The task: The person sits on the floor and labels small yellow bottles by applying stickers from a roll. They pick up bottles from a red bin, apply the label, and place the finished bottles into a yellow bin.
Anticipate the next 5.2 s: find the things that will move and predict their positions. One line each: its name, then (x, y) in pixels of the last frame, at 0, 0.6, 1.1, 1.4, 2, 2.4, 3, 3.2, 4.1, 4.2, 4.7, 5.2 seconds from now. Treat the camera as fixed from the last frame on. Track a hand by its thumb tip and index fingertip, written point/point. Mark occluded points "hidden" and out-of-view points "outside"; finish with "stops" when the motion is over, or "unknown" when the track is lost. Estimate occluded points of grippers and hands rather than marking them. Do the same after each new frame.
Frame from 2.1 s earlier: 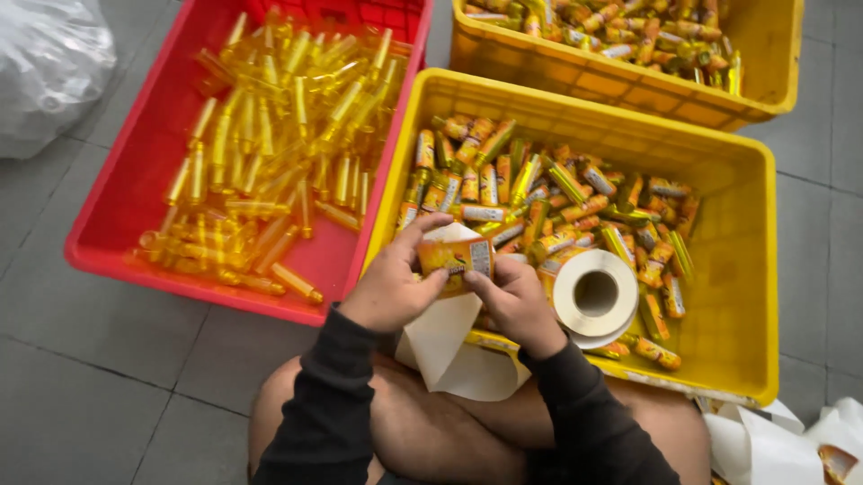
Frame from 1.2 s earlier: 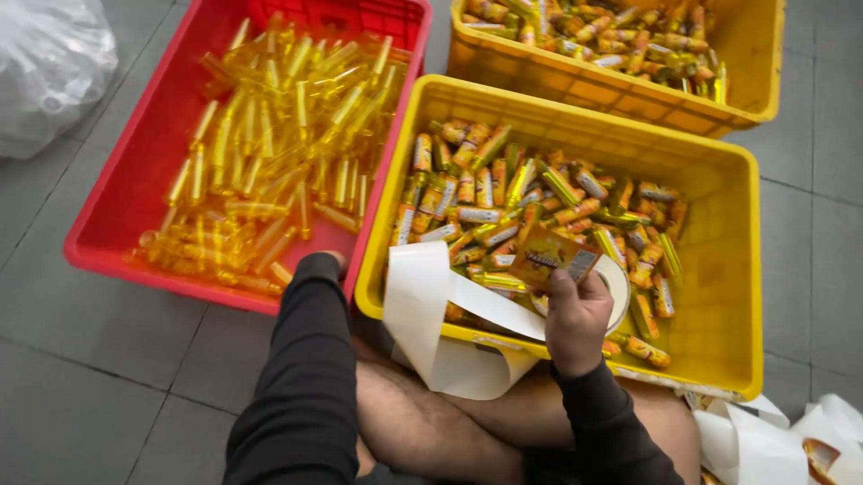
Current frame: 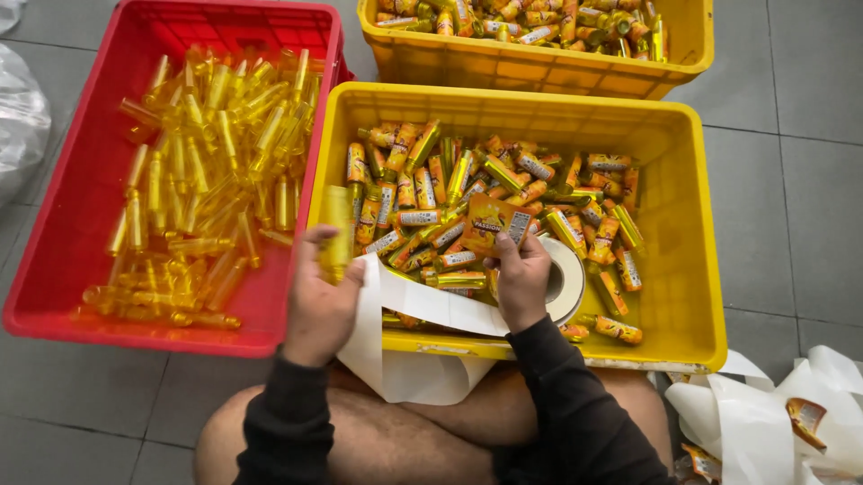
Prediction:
small yellow plastic bottle: (336, 233) (382, 256) (368, 239) (380, 241) (396, 243) (397, 245) (395, 243) (395, 243) (402, 244) stops
orange sticker label: (496, 226) (477, 230) (467, 249) (463, 255) (454, 256) (448, 259) (446, 261) (446, 261) (446, 263) (444, 263) (441, 262) (436, 261)
left hand: (357, 264)/(337, 231) (415, 264)/(401, 244) (401, 244)/(393, 244) (410, 262)/(394, 232) (395, 256)/(395, 220) (397, 259)/(403, 220) (408, 269)/(405, 221) (408, 269)/(404, 222) (410, 279)/(407, 228) (413, 278)/(410, 225) stops
right hand: (502, 232)/(496, 236) (485, 236)/(477, 221) (473, 252)/(470, 241) (468, 262)/(463, 246) (457, 264)/(455, 251) (452, 266)/(452, 253) (449, 269)/(449, 256) (448, 269)/(448, 256) (447, 272)/(449, 257) (446, 273)/(448, 258) (443, 275)/(446, 258) (439, 273)/(441, 257)

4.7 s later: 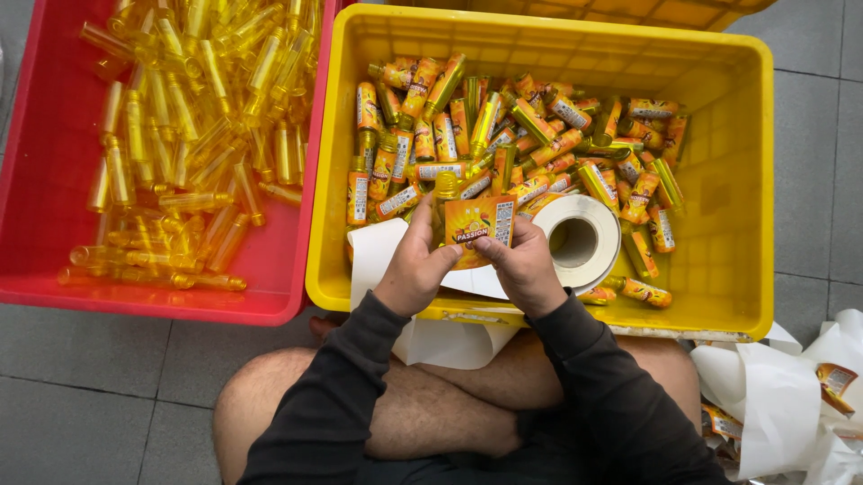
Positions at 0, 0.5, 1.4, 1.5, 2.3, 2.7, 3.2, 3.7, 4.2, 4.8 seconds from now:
small yellow plastic bottle: (446, 213) (448, 215) (454, 217) (445, 217) (450, 218) (424, 219) (432, 212) (426, 213) stops
orange sticker label: (480, 230) (477, 230) (478, 228) (472, 232) (474, 223) (453, 229) (452, 218) (444, 219) (441, 218) (432, 223)
left hand: (454, 255)/(449, 190) (460, 256)/(454, 189) (476, 248)/(459, 188) (445, 223)/(452, 193) (472, 257)/(454, 187) (427, 206)/(441, 197) (446, 235)/(437, 186) (444, 235)/(431, 191) (456, 241)/(423, 183) (431, 220)/(420, 180)
right hand: (480, 243)/(483, 223) (477, 241)/(478, 223) (498, 219)/(483, 228) (494, 223)/(482, 236) (497, 212)/(484, 226) (482, 223)/(475, 230) (491, 214)/(484, 219) (501, 209)/(485, 211) stops

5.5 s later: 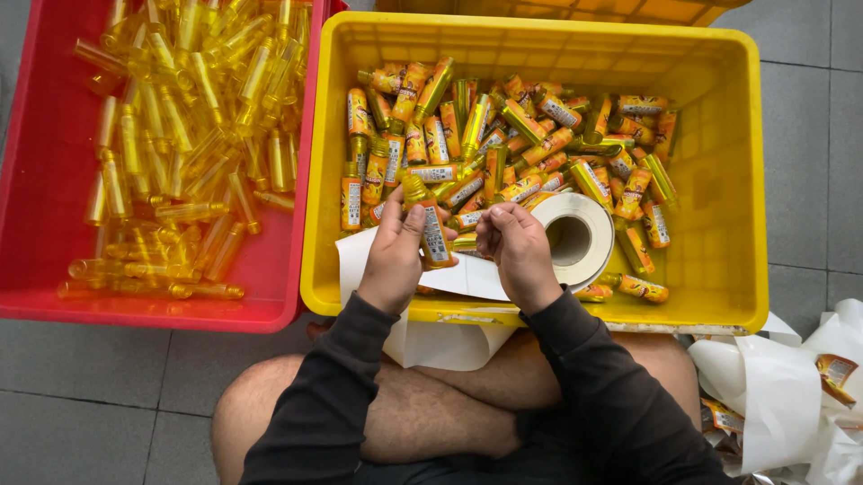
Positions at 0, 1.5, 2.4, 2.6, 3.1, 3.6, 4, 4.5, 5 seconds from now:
label roll with trailing white backing strip: (566, 241) (566, 241) (563, 250) (585, 260) (588, 290) (561, 285) (556, 289) (534, 278) (532, 259)
left hand: (415, 207)/(415, 181) (457, 244)/(417, 191) (358, 281)/(344, 243) (345, 279)/(336, 253) (416, 411)/(394, 377) (425, 336)/(405, 288) (389, 278)/(407, 281) (376, 299)/(367, 239) (338, 272)/(324, 227)
right hand: (497, 208)/(486, 216) (489, 210)/(476, 215) (471, 209)/(484, 185) (415, 300)/(423, 214) (456, 266)/(468, 259) (449, 312)/(452, 281) (439, 323)/(465, 250) (440, 297)/(455, 241) (517, 299)/(513, 297)

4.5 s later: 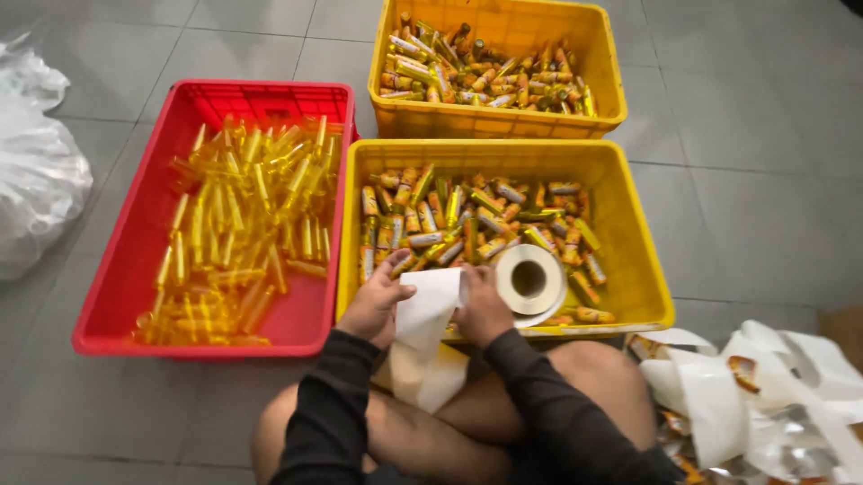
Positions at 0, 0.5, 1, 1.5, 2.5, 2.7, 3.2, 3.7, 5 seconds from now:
orange sticker label: hidden hidden (468, 318) (457, 331) (427, 272) (412, 272) (436, 282) (511, 232) (403, 301)
label roll with trailing white backing strip: (529, 279) (529, 264) (519, 262) (532, 269) (535, 263) (536, 263) (535, 263) (522, 271) (531, 252)
left hand: (416, 292)/(406, 252) (387, 275)/(374, 249) (462, 342)/(459, 307) (450, 328)/(447, 335) (428, 297)/(434, 288) (428, 292)/(431, 291) (420, 298)/(430, 285) (405, 296)/(390, 250) (302, 275)/(292, 256)
right hand: (458, 310)/(466, 263) (518, 293)/(515, 292) (495, 288)/(498, 294) (458, 292)/(444, 294) (429, 286)/(427, 268) (427, 292)/(424, 273) (440, 282)/(428, 290) (543, 221)/(534, 231) (417, 301)/(421, 307)

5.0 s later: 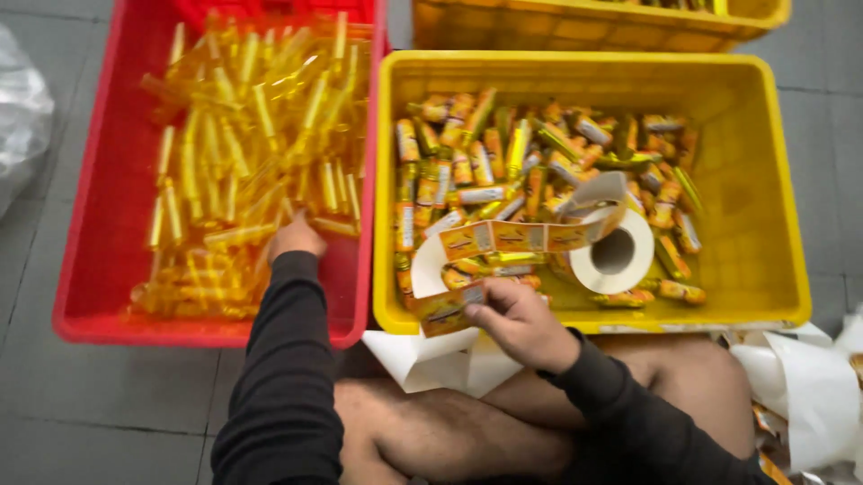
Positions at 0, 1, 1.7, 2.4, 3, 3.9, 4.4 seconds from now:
small yellow plastic bottle: (290, 216) (447, 226) (466, 243) (469, 242) (472, 242) (475, 247) (476, 249)
orange sticker label: (450, 310) (522, 241) (508, 255) (499, 255) stops
left hand: (318, 239)/(304, 213) (445, 238)/(450, 213) (459, 254)/(453, 220) (471, 245)/(463, 210) (482, 250)/(465, 213) (480, 254)/(472, 214) (487, 257)/(481, 221)
right hand: (468, 312)/(473, 319) (525, 243)/(525, 230) (511, 243)/(512, 242) (501, 245)/(503, 241) (498, 251)/(502, 251) (496, 251)/(499, 250) (517, 233)/(511, 256)

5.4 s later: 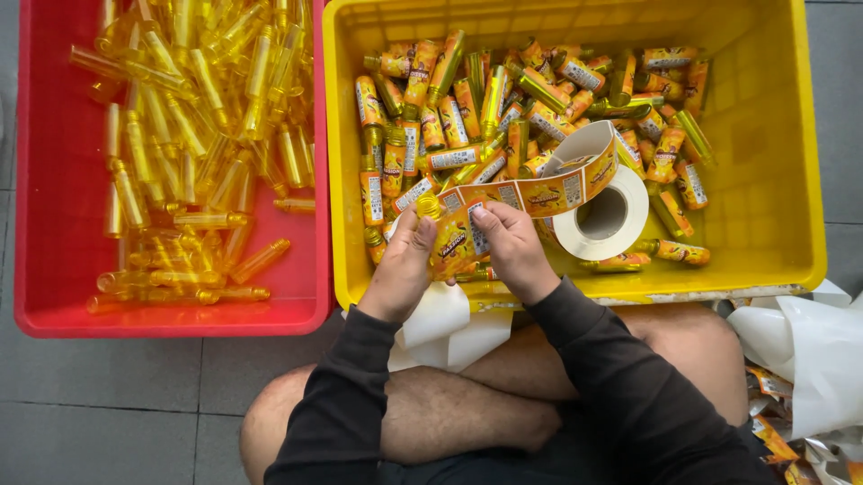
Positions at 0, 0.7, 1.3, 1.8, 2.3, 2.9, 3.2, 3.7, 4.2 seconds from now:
orange sticker label: (458, 241) (456, 234) (451, 233) (451, 228) (446, 229) (447, 232) (445, 238) (449, 232) (450, 229)
left hand: (422, 220)/(442, 203) (427, 217)/(440, 209) (422, 214)/(430, 195) (449, 258)/(429, 196) (433, 247)/(414, 193) (441, 259)/(418, 199) (414, 212)/(426, 202) (449, 279)/(406, 207) (452, 270)/(402, 194)
right hand: (481, 204)/(477, 235) (479, 204)/(473, 232) (473, 204)/(465, 225) (478, 200)/(470, 218) (472, 208)/(465, 224) (468, 210)/(463, 227) (459, 219)/(458, 235) (469, 212)/(467, 228) (473, 207)/(469, 225)

